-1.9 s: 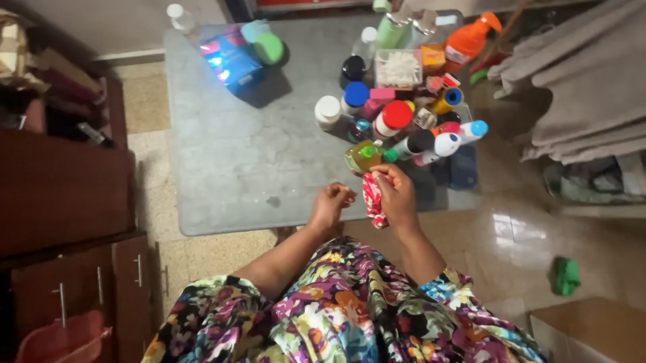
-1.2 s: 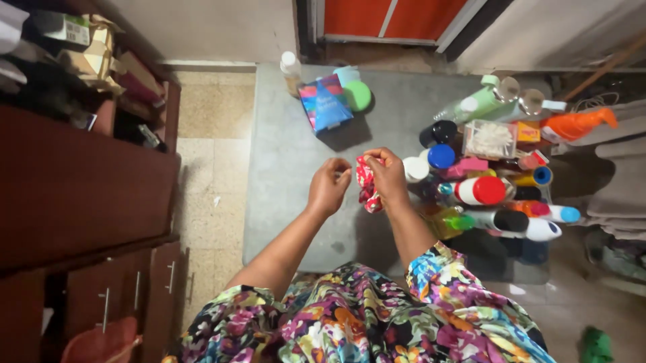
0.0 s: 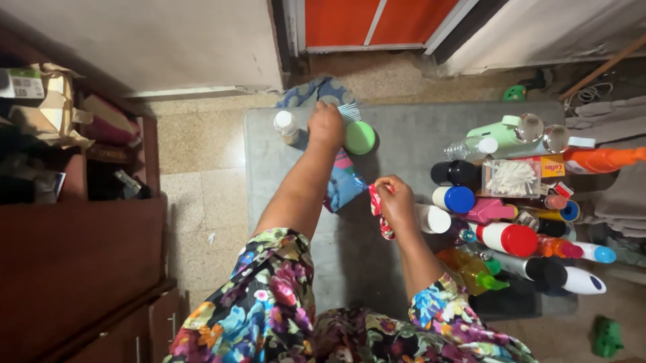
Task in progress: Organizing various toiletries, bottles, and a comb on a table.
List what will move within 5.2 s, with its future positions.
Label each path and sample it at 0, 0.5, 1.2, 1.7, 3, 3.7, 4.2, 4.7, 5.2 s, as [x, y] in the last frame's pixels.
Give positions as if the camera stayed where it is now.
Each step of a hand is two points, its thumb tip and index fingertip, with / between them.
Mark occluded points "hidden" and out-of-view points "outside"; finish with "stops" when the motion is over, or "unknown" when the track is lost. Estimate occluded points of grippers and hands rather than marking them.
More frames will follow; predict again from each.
red and white patterned cloth: [380, 209] [383, 205] [389, 207] [375, 165] [386, 142] [466, 195] [490, 289] [508, 343] outside
light blue pick comb: [346, 111] [346, 111] [344, 116] [345, 114] [360, 90] [458, 271] outside outside outside
left hand: [334, 118]/[331, 111] [325, 117]/[323, 114] [323, 123]/[320, 115] [327, 121]/[322, 116] [354, 109]/[349, 108] [404, 228]/[407, 231] [459, 311]/[462, 310] [463, 352]/[466, 347] outside
right hand: [379, 185]/[375, 185] [385, 178]/[382, 177] [394, 179]/[388, 178] [363, 130]/[367, 114] [405, 115]/[401, 109] [498, 158]/[487, 158] [481, 275]/[480, 263] [547, 320]/[519, 309] [525, 345]/[526, 340]

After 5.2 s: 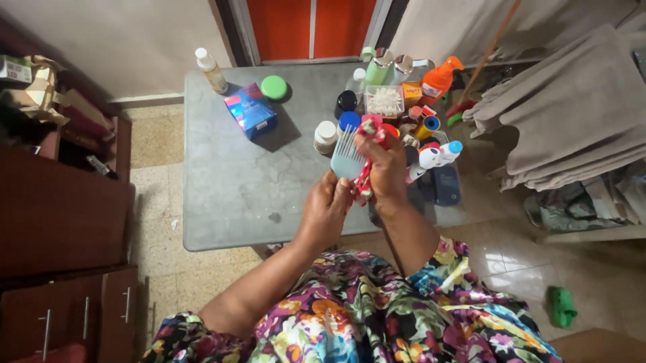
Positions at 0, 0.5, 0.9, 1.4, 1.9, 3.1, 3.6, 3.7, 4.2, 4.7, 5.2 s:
red and white patterned cloth: [368, 156] [370, 182] [373, 183] [382, 183] [382, 186] [368, 181] [359, 193] [368, 184] [368, 183] [354, 200] [372, 181]
light blue pick comb: [347, 159] [343, 186] [345, 195] [348, 192] [336, 171] [348, 171] [343, 171] [345, 177] [349, 188] [340, 168] [350, 178]
left hand: [347, 179]/[353, 189] [338, 200]/[342, 207] [335, 211]/[338, 218] [337, 204]/[336, 216] [327, 190]/[330, 200] [345, 189]/[348, 197] [342, 189]/[348, 196] [346, 193]/[350, 199] [337, 188]/[352, 207] [340, 185]/[345, 188] [346, 189]/[339, 194]
right hand: [362, 137]/[363, 133] [361, 156]/[353, 149] [352, 181]/[359, 176] [359, 182]/[372, 181] [389, 149]/[378, 148] [363, 157]/[363, 153] [364, 162]/[362, 156] [365, 157]/[365, 148] [372, 155]/[366, 150] [347, 175]/[348, 173] [377, 151]/[378, 146]

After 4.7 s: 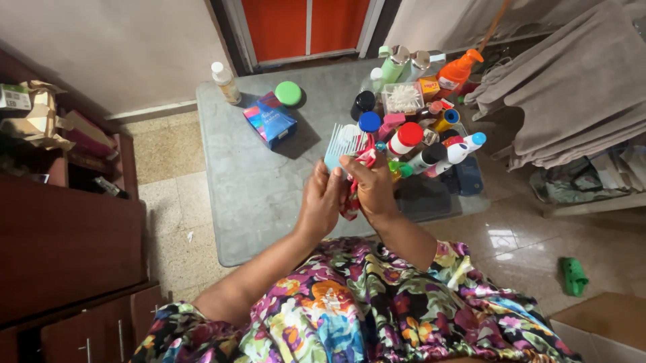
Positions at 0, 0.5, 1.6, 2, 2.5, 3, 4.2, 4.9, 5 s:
red and white patterned cloth: [355, 184] [371, 164] [383, 158] [354, 177] [391, 154] [368, 174] [374, 175] [369, 186] [382, 171]
light blue pick comb: [339, 152] [349, 160] [350, 161] [339, 146] [350, 165] [348, 165] [351, 164] [302, 158] [300, 161]
left hand: [340, 169]/[345, 172] [346, 172]/[339, 178] [344, 174]/[335, 180] [339, 163]/[342, 165] [346, 181]/[338, 186] [348, 174]/[343, 179] [343, 175]/[337, 182] [291, 149]/[312, 138] [284, 149]/[315, 141]
right hand: [346, 159]/[347, 158] [375, 133]/[376, 128] [387, 126]/[386, 129] [356, 153]/[350, 153] [398, 118]/[395, 123] [359, 149]/[358, 135] [364, 155]/[364, 141] [374, 150]/[369, 153] [408, 136]/[378, 143]

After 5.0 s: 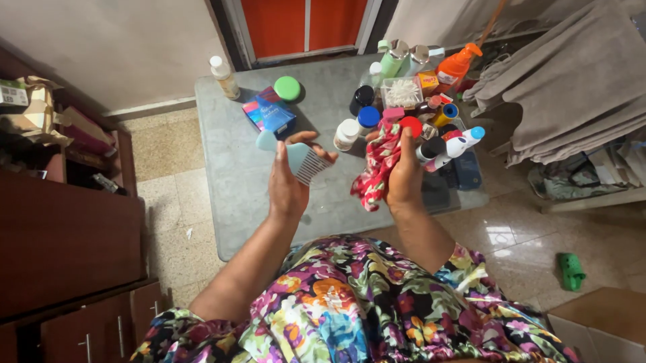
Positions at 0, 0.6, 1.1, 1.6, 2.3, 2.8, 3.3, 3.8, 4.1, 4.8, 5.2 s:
red and white patterned cloth: [380, 166] [336, 165] [326, 164] [343, 171] [333, 165] [337, 154] [381, 154] [342, 172] [335, 182] [350, 154] [363, 177]
light blue pick comb: [296, 156] [323, 157] [322, 149] [334, 173] [338, 153] [335, 173] [337, 170] [332, 172] [330, 165] [342, 192] [349, 162]
left hand: [279, 144]/[311, 136] [316, 161]/[342, 145] [310, 157]/[344, 144] [325, 158]/[348, 169] [342, 193]/[346, 184] [340, 189]/[349, 173] [341, 166]/[348, 155] [327, 155]/[338, 160] [324, 155]/[334, 160] [338, 162]/[343, 175] [349, 172]/[344, 179]
right hand: [405, 130]/[375, 138] [340, 157]/[335, 151] [331, 180]/[331, 172] [342, 153]/[343, 146] [336, 169]/[334, 160] [340, 159]/[337, 150] [392, 118]/[387, 113] [337, 169]/[334, 162] [336, 177]/[332, 171] [338, 161]/[346, 134] [352, 148]/[349, 146]

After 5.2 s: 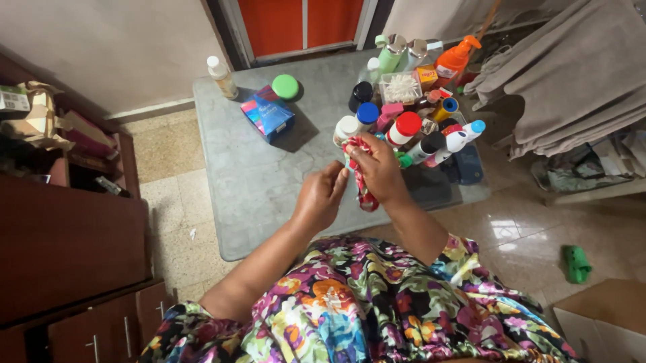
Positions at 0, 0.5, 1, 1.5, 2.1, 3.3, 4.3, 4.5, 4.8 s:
red and white patterned cloth: [361, 176] [371, 193] [367, 180] [364, 173] [359, 154] [347, 150] [385, 179] [398, 183] [436, 166]
light blue pick comb: [347, 161] [351, 187] [356, 165] [338, 185] [348, 181] [346, 187] [344, 186] [359, 175] [400, 144]
left hand: [347, 172]/[343, 179] [343, 191]/[333, 194] [353, 179]/[345, 188] [337, 168]/[344, 181] [351, 188]/[362, 176] [351, 198]/[356, 166] [343, 198]/[351, 197] [355, 182]/[361, 180] [376, 136]/[376, 142]
right hand: [350, 147]/[347, 145] [356, 174]/[352, 174] [357, 151]/[355, 157] [373, 138]/[360, 134] [359, 138]/[357, 142] [345, 158]/[345, 153] [366, 164]/[366, 159] [383, 159]/[383, 158] [438, 128]/[436, 129]

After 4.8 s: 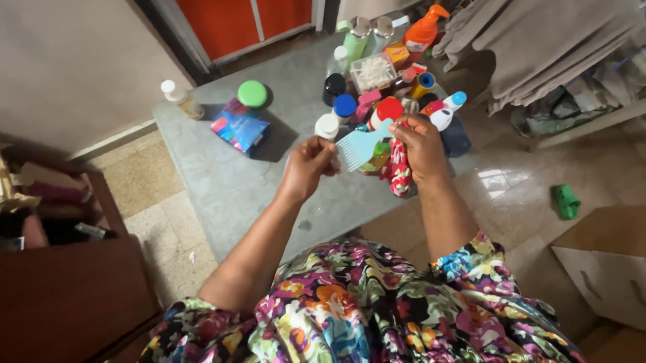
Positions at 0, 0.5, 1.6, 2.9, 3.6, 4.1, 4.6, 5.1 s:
red and white patterned cloth: [399, 164] [410, 100] [395, 101] [397, 88] [263, 98] [245, 103] [253, 114] [263, 116]
light blue pick comb: [361, 145] [369, 78] [358, 78] [352, 79] stops
round green jar: [252, 94] [252, 94] [252, 94] [252, 94] [252, 94] [252, 94] [228, 106] [239, 105]
left hand: [333, 146]/[334, 151] [346, 73]/[345, 76] [349, 77]/[339, 69] [344, 90]/[337, 78] [254, 128]/[237, 129] [235, 117]/[231, 126] [227, 107]/[227, 114] [234, 105]/[236, 109]
right hand: [393, 125]/[391, 126] [401, 63]/[398, 67] [384, 72]/[387, 75] [387, 58]/[388, 56] [236, 74]/[236, 73] [222, 87]/[223, 83] [232, 100]/[222, 90] [243, 99]/[239, 87]

